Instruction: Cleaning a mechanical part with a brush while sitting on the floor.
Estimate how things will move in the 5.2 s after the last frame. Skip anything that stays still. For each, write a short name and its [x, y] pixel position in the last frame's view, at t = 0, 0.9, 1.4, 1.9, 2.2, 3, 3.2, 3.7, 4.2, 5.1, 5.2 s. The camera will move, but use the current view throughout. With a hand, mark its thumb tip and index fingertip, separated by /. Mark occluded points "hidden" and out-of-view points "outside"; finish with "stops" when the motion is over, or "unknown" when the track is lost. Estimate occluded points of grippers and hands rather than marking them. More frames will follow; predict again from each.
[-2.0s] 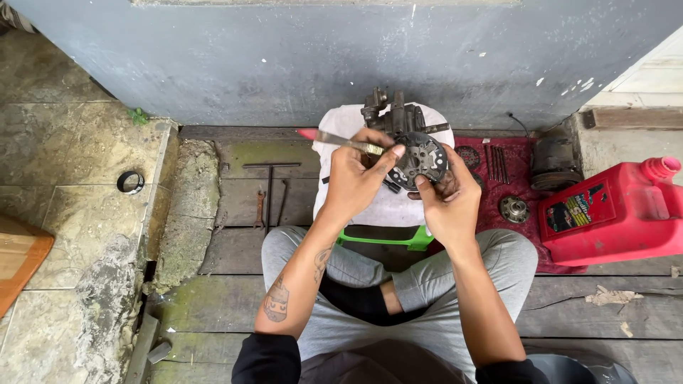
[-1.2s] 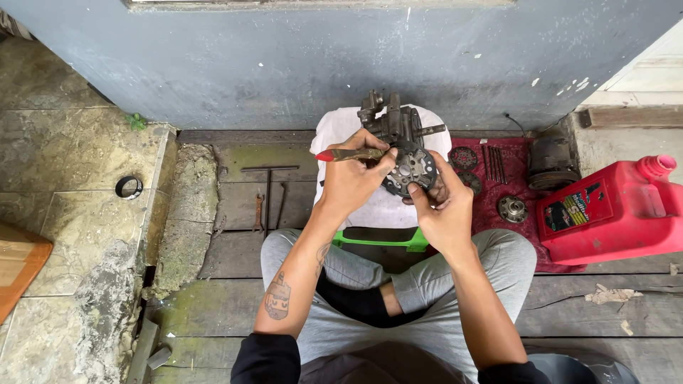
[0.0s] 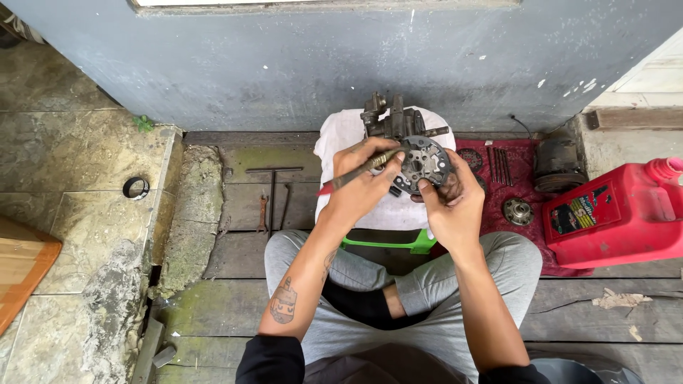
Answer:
thin brush with red-tipped handle: [361, 171] [350, 171] [356, 172] [353, 180] [348, 176] [349, 170] [331, 163] [346, 169] [337, 155] stops
left hand: [401, 157]/[398, 151] [388, 144]/[388, 139] [402, 165]/[396, 156] [393, 149]/[385, 148] [396, 151]/[387, 146] [396, 161]/[393, 157] [386, 158]/[379, 149] [405, 165]/[405, 155] [385, 137]/[382, 129] [398, 151]/[384, 147] [399, 148]/[384, 144]
right hand: [423, 181]/[440, 148] [422, 184]/[437, 150] [421, 187]/[436, 152] [439, 173]/[463, 144] [426, 171]/[460, 135] [426, 177]/[453, 139] [431, 173]/[457, 136] [429, 173]/[453, 136] [426, 175]/[452, 137] [426, 180]/[453, 138] [425, 180]/[454, 146]

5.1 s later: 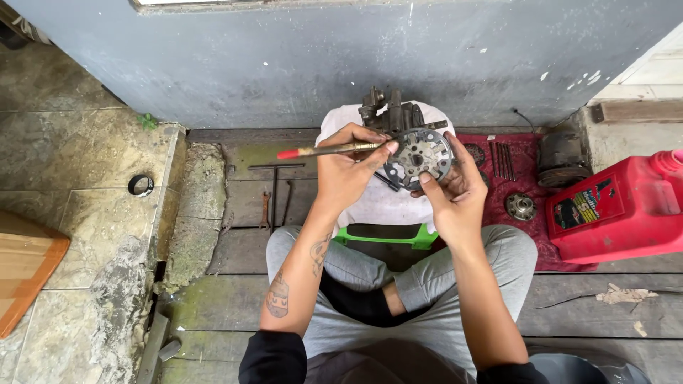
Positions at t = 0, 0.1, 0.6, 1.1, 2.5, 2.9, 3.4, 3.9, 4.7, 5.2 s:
thin brush with red-tipped handle: [333, 149] [332, 152] [361, 179] [359, 169] [344, 170] [332, 157] [351, 162] [336, 153] [338, 158] [340, 162]
round perforated metal plate: [418, 159] [418, 156] [419, 157] [413, 159] [431, 156] [423, 162] [427, 162] [425, 164] [411, 172] [421, 159]
left hand: [394, 145]/[381, 142] [395, 143]/[380, 139] [404, 160]/[400, 161] [401, 162]/[397, 158] [396, 156]/[386, 152] [381, 139]/[371, 138] [405, 161]/[395, 157] [387, 142]/[378, 142] [398, 149]/[386, 147] [400, 151]/[385, 148]
right hand: [423, 175]/[450, 133] [422, 174]/[452, 140] [418, 172]/[449, 134] [413, 174]/[436, 135] [435, 170]/[461, 135] [425, 177]/[447, 139] [428, 174]/[450, 138] [430, 176]/[452, 139] [414, 185]/[429, 142] [424, 177]/[445, 150]

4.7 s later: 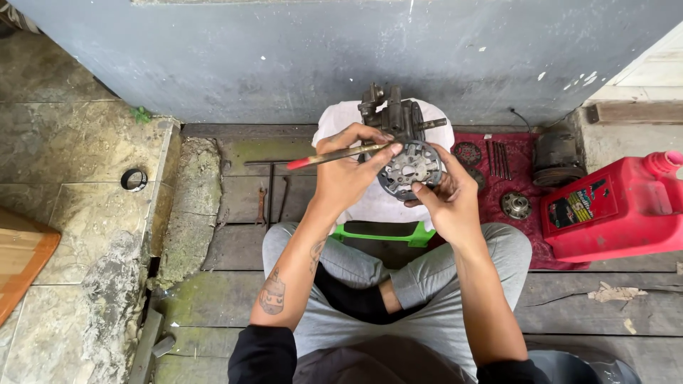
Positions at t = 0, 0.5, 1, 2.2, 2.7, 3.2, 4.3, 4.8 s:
thin brush with red-tipped handle: [338, 155] [340, 158] [371, 183] [354, 167] [327, 150] [337, 143] [340, 159] [338, 147]
round perforated metal plate: [411, 170] [420, 157] [418, 158] [420, 162] [415, 166] [414, 167] [419, 163] [410, 168]
left hand: [399, 147]/[387, 144] [401, 148]/[386, 145] [407, 171]/[404, 173] [403, 155]/[398, 155] [388, 150]/[374, 147] [393, 162]/[382, 134] [398, 155]/[388, 149] [385, 142]/[373, 138]
right hand: [414, 183]/[429, 140] [424, 175]/[445, 148] [419, 171]/[444, 141] [424, 175]/[441, 144] [424, 179]/[439, 148] [419, 179]/[435, 145] [416, 177]/[429, 153] [409, 184]/[421, 157]

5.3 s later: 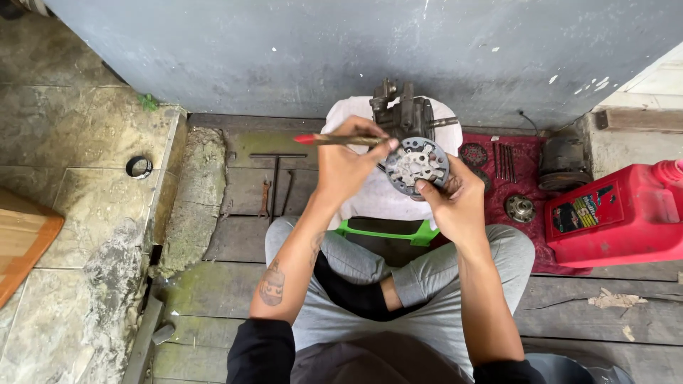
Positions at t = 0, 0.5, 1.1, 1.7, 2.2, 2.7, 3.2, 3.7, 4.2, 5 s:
thin brush with red-tipped handle: [341, 140] [345, 149] [334, 150] [372, 160] [367, 153] [358, 156] [369, 163] [352, 158] stops
round perforated metal plate: [416, 166] [426, 154] [420, 163] [425, 165] [426, 166] [422, 168] [426, 170] [427, 169] [430, 157] [424, 164]
left hand: [395, 142]/[382, 133] [409, 154]/[385, 141] [388, 140]/[374, 139] [411, 154]/[407, 153] [414, 153]/[406, 151] [397, 144]/[394, 145] [414, 171]/[407, 167] [405, 167]/[393, 160] [407, 157]/[391, 153] [401, 148]/[396, 147]
right hand: [417, 182]/[427, 152] [415, 174]/[437, 147] [414, 177]/[429, 149] [423, 176]/[430, 152] [426, 178]/[431, 153] [422, 180]/[428, 156] [420, 184]/[428, 159] [425, 182]/[432, 159] [425, 169]/[436, 153] [426, 172]/[431, 159]

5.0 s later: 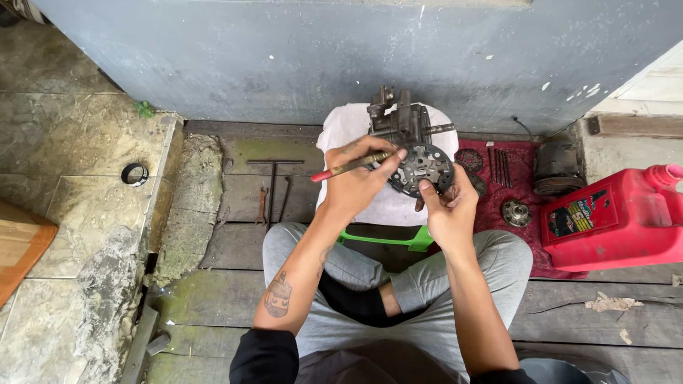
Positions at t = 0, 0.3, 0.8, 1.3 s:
thin brush with red-tipped handle: [352, 165] [352, 161] [321, 148] [334, 160]
left hand: [399, 155]/[394, 154] [403, 157]/[399, 154] [387, 145]/[369, 139] [393, 165]/[383, 153]

